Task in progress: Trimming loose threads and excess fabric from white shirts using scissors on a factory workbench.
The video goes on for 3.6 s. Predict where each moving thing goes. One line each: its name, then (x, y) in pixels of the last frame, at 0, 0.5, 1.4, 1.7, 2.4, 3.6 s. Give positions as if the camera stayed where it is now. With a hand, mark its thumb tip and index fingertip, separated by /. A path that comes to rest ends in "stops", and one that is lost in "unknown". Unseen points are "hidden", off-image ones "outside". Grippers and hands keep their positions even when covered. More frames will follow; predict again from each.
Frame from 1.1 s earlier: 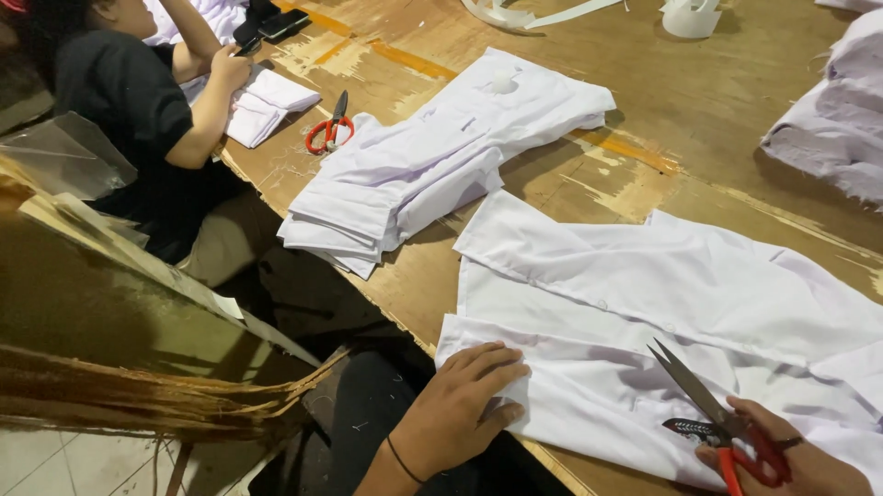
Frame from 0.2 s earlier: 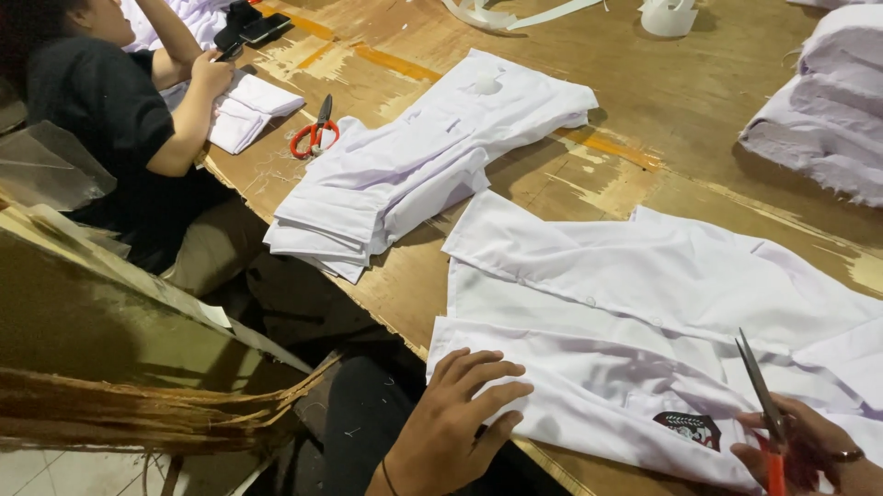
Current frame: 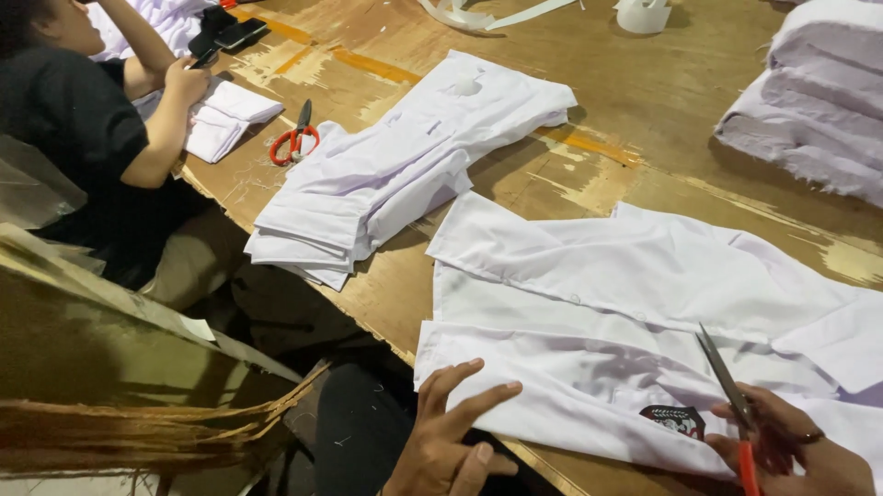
red-handled scissors: (744, 420) (762, 428) (749, 417) (749, 407) (740, 408) hidden
white shirt with black badge: (642, 331) (642, 331) (691, 349) (676, 343) (678, 343) (628, 329)
left hand: (487, 445)/(521, 465) (478, 449)/(513, 442) (530, 365)/(539, 337) (604, 325)/(622, 304) (618, 322)/(631, 299) (622, 322)/(629, 296)
right hand: (720, 458)/(726, 395) (723, 443)/(756, 387) (723, 450)/(748, 389) (722, 435)/(751, 382) (715, 437)/(744, 382) unknown

